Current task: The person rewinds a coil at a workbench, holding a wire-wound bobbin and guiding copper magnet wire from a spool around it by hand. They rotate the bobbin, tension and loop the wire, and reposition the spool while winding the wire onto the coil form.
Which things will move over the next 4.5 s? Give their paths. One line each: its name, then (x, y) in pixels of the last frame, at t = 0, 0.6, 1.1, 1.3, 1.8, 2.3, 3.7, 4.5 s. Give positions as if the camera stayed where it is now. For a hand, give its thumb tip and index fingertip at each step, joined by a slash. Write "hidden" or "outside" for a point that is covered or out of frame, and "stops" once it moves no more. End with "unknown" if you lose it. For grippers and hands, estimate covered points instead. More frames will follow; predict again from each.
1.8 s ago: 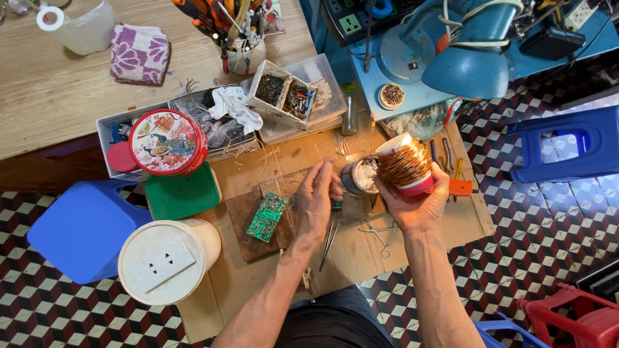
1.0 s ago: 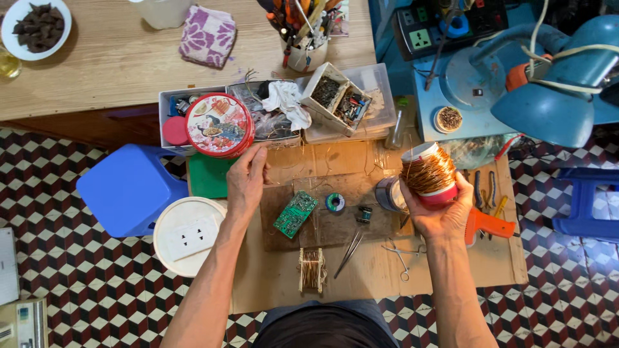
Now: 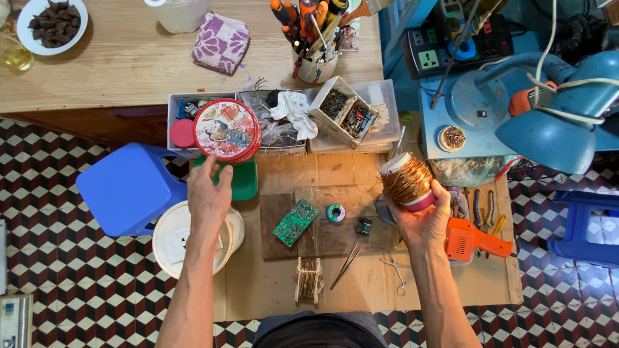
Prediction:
copper wire spool with red end: (408, 182) (413, 185) (399, 182) (386, 180) (397, 162) (388, 178) (365, 179) (300, 165)
left hand: (231, 163)/(211, 146) (371, 131)/(376, 131) (371, 157)/(378, 146) (365, 146)/(369, 129) (371, 184)/(367, 160) (359, 153)/(364, 153) (337, 184)/(334, 184) (283, 183)/(276, 169)
right hand: (435, 183)/(418, 171) (439, 199)/(436, 179) (388, 194)/(425, 173) (375, 194)/(412, 168) (404, 166)/(420, 165) (379, 192)/(409, 169) (371, 182)/(385, 183) (288, 169)/(319, 158)

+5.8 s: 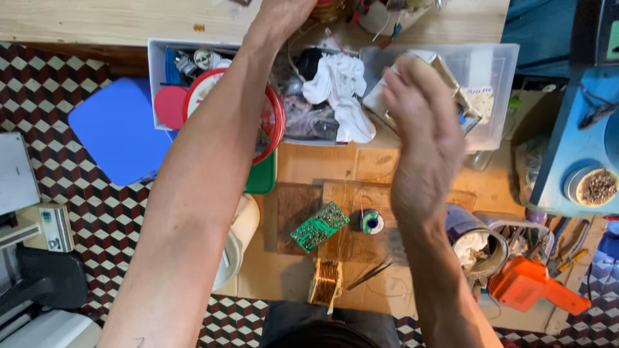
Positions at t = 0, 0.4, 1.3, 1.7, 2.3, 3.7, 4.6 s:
cream bobbin wound with copper wire: (326, 282) (326, 282) (330, 272) (330, 287) (349, 345) (336, 283) outside
right hand: (409, 108)/(410, 77) (435, 263)/(421, 255) (344, 233)/(341, 236) (353, 248)/(349, 255) (374, 256)/(371, 263) outside/(372, 341) (416, 285)/(401, 284)

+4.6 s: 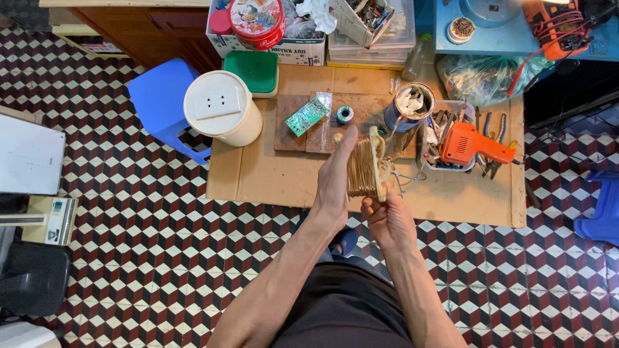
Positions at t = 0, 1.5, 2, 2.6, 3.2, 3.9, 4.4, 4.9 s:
cream bobbin wound with copper wire: (363, 166) (358, 171) (383, 165) (377, 140) (370, 143) (376, 165) (395, 218) (384, 215)
left hand: (350, 136)/(364, 138) (355, 148)/(345, 160) (394, 145)/(387, 151) (383, 118)/(361, 120) (367, 123)/(350, 121) (368, 139)/(374, 140) (398, 193)/(401, 202) (391, 191)/(385, 198)
right hand: (388, 177)/(376, 183) (393, 185)/(378, 193) (417, 199)/(398, 205) (447, 208)/(421, 206) (427, 218)/(415, 224) (402, 208)/(395, 212) (411, 168)/(408, 178) (407, 151)/(400, 171)

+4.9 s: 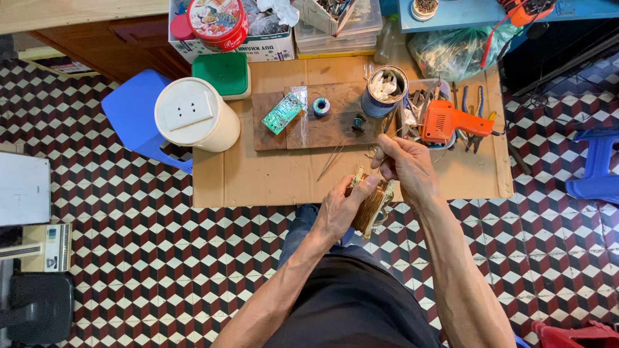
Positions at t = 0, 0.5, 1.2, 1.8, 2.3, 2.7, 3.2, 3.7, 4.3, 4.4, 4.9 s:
cream bobbin wound with copper wire: (369, 203) (369, 208) (358, 196) (369, 155) (367, 154) (381, 181) (371, 185) (377, 187) (394, 182) (390, 179) (386, 174)
left hand: (372, 179)/(369, 186) (360, 181)/(362, 183) (351, 177)/(353, 177) (355, 130)/(358, 150) (346, 126)/(371, 134) (363, 149)/(378, 174) (353, 173)/(368, 165) (396, 203)/(369, 158) (389, 226)/(366, 165) (386, 215)/(365, 167) (382, 204)/(361, 163)
right hand: (385, 136)/(380, 157) (384, 136)/(377, 159) (368, 160)/(362, 170) (397, 209)/(377, 216) (407, 211)/(394, 226) (397, 184)/(380, 182) (382, 142)/(374, 153) (388, 150)/(378, 164) (419, 158)/(408, 153) (417, 163)/(408, 156) (409, 163)/(397, 153)

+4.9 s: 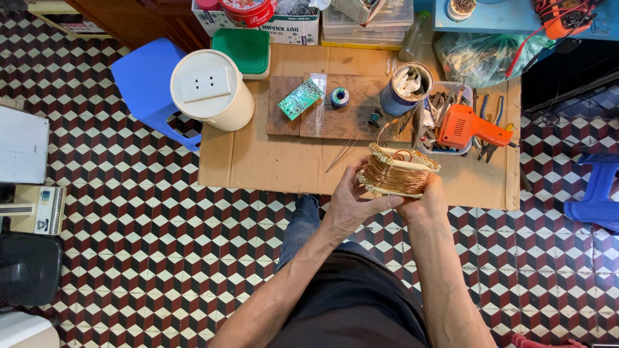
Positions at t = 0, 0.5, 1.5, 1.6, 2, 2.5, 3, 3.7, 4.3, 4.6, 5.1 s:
cream bobbin wound with copper wire: (398, 172) (385, 167) (370, 170) (372, 178) (386, 216) (376, 199) (390, 221) (357, 167) (365, 197) (370, 207) (373, 207)
left hand: (394, 201)/(375, 158) (390, 181)/(376, 157) (356, 169)/(369, 158) (357, 172)/(374, 165) (375, 211)/(373, 181) (370, 198)/(363, 167) (375, 225)/(377, 181) (334, 160)/(343, 159) (361, 202)/(351, 166) (356, 208)/(350, 173) (363, 219)/(359, 170)
right hand: (419, 165)/(408, 153) (411, 166)/(399, 158) (414, 179)/(403, 179) (414, 174)/(402, 175) (425, 82)/(419, 102) (438, 54)/(421, 93) (401, 110)/(400, 119) (376, 208)/(374, 202) (396, 165)/(383, 169) (384, 119)/(379, 136) (379, 117)/(376, 134)

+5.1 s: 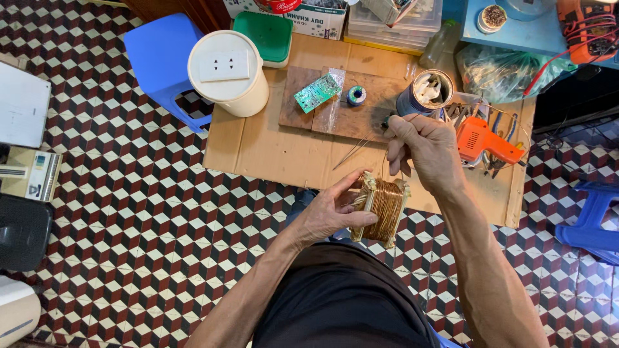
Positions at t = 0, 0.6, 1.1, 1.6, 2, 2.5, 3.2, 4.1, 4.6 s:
cream bobbin wound with copper wire: (381, 210) (379, 178) (373, 171) (381, 192) (385, 203) (403, 197) (417, 201) (407, 196) (384, 180)
left hand: (370, 220)/(370, 171) (354, 167)/(371, 158) (353, 163)/(362, 161) (376, 199)/(368, 161) (381, 200)/(379, 172) (366, 176)/(379, 167) (395, 200)/(388, 178) (418, 229)/(382, 176) (398, 198)/(376, 174)
right hand: (398, 120)/(392, 137) (389, 186)/(385, 182) (382, 210)/(383, 202) (393, 199)/(389, 203) (393, 168)/(391, 165) (414, 161)/(400, 161) (421, 176)/(406, 170) (421, 186)/(405, 177) (430, 170)/(421, 169)

